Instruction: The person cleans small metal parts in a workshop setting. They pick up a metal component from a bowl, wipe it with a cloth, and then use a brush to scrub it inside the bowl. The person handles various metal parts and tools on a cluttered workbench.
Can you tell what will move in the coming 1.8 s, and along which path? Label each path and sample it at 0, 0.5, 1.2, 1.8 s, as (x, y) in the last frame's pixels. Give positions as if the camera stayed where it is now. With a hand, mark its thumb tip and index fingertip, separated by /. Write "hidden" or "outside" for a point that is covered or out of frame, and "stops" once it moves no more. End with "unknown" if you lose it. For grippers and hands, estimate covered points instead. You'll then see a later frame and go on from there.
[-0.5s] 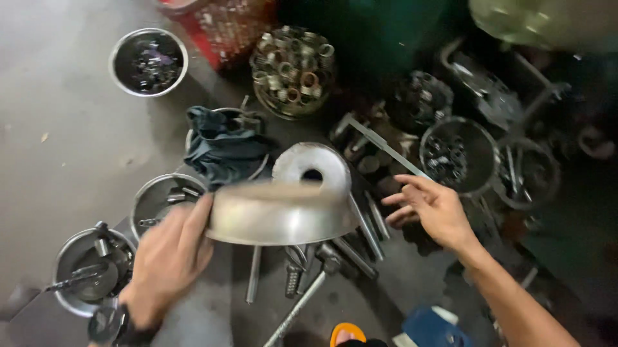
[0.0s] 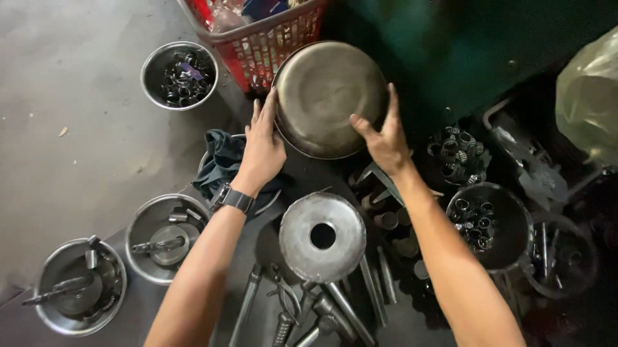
large steel bowl: (329, 99) (323, 106) (356, 129) (356, 129)
left hand: (273, 139)/(273, 89) (278, 136)/(261, 98) (422, 322)/(434, 296) outside/(420, 332)
right hand: (354, 120)/(389, 81) (342, 123)/(375, 99) (452, 262)/(455, 258) (442, 267)/(451, 272)

